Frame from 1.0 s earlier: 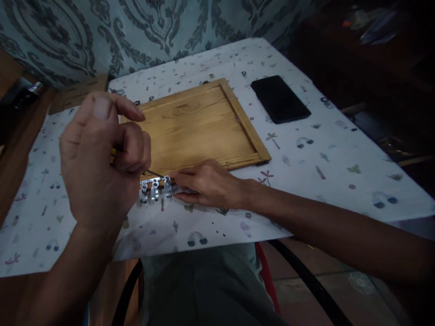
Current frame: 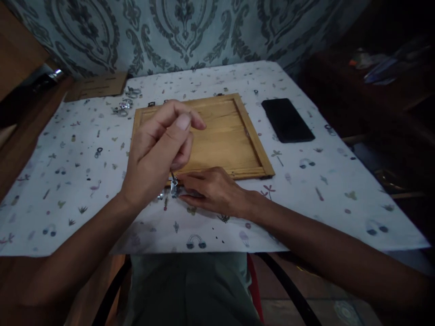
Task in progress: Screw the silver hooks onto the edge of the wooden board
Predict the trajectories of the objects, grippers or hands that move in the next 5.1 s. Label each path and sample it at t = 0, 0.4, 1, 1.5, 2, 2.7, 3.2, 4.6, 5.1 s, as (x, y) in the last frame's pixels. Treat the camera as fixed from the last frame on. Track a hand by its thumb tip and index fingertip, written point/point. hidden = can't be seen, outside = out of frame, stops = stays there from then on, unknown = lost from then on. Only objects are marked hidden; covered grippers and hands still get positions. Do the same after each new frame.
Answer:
yellow and black screwdriver: (171, 171) (166, 164) (170, 175) hidden hidden (161, 162) (160, 162) (162, 160) (157, 156)
left hand: (194, 111)/(204, 130) (178, 102)/(192, 119) (203, 119)/(213, 140) (202, 131)/(211, 142) (174, 102)/(191, 120) (157, 102)/(175, 123) (158, 103)/(177, 124) (167, 109)/(183, 120) (198, 121)/(207, 133)

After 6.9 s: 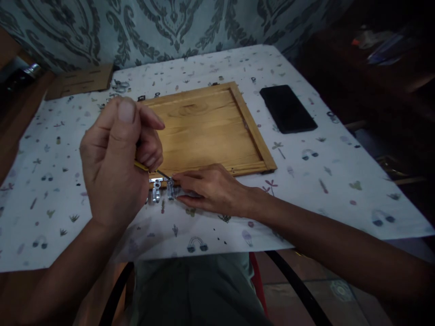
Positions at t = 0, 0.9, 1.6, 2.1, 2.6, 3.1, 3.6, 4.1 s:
yellow and black screwdriver: (146, 167) (163, 172) (168, 176) (172, 179) (154, 161) (150, 166) (154, 167) (167, 180)
left hand: (129, 101)/(161, 129) (169, 117)/(182, 122) (200, 118)/(210, 143) (187, 113)/(203, 134) (149, 95)/(175, 119) (142, 97)/(160, 122) (139, 106)/(160, 123) (164, 115)/(178, 138)

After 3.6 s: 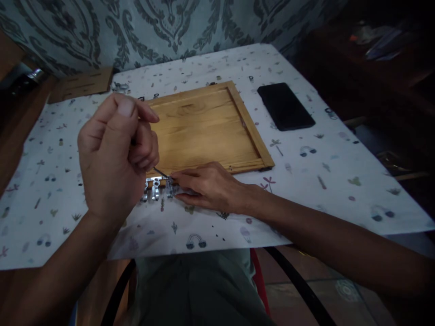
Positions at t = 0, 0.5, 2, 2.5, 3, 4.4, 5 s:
yellow and black screwdriver: (150, 164) (160, 174) hidden (126, 157) (138, 179) hidden hidden
left hand: (135, 106)/(154, 121) (156, 113)/(170, 135) (182, 129)/(201, 127) (120, 106)/(130, 106) (121, 131)/(134, 127) (168, 139)/(176, 138) (168, 130)/(173, 138)

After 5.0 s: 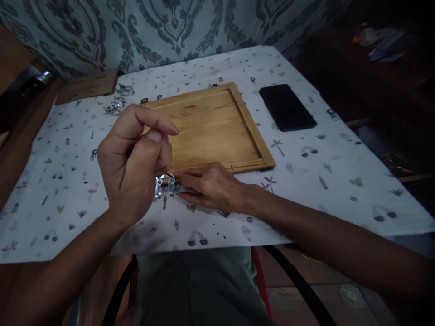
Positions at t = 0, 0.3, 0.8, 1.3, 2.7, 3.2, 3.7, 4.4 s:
yellow and black screwdriver: hidden hidden hidden hidden (140, 175) (152, 166) (159, 166) (167, 169)
left hand: (172, 129)/(177, 137) (174, 133)/(185, 135) (152, 145)/(162, 145) (149, 147)/(160, 151) (108, 122)/(112, 108) (122, 117)/(137, 114) (135, 120)/(151, 118) (158, 123)/(168, 126)
right hand: (180, 193)/(179, 185) (180, 192)/(178, 184) (180, 192)/(177, 183) (180, 192)/(176, 183) (186, 186)/(187, 184) stops

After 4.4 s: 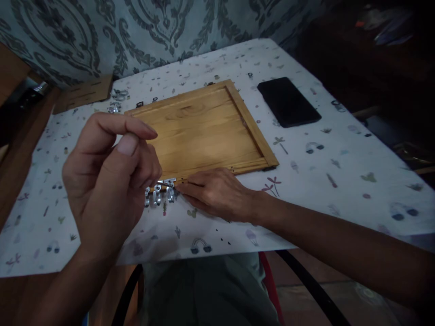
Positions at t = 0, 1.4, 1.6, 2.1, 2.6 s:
yellow and black screwdriver: (156, 182) (167, 182) (163, 181) hidden hidden
left hand: (144, 132)/(154, 136) (142, 118)/(167, 137) (130, 111)/(162, 137) (163, 126)/(179, 138) (164, 136)/(182, 135)

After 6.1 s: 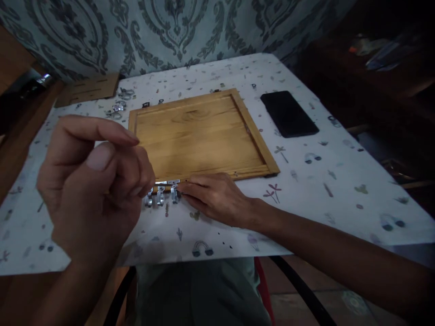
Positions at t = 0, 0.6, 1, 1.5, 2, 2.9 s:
yellow and black screwdriver: (154, 184) (161, 185) (156, 183) (157, 187) (161, 188) (167, 186)
left hand: (128, 140)/(130, 145) (138, 146)/(148, 143) (127, 126)/(146, 141) (131, 131)/(153, 156) (135, 132)/(157, 155) (161, 146)/(172, 158)

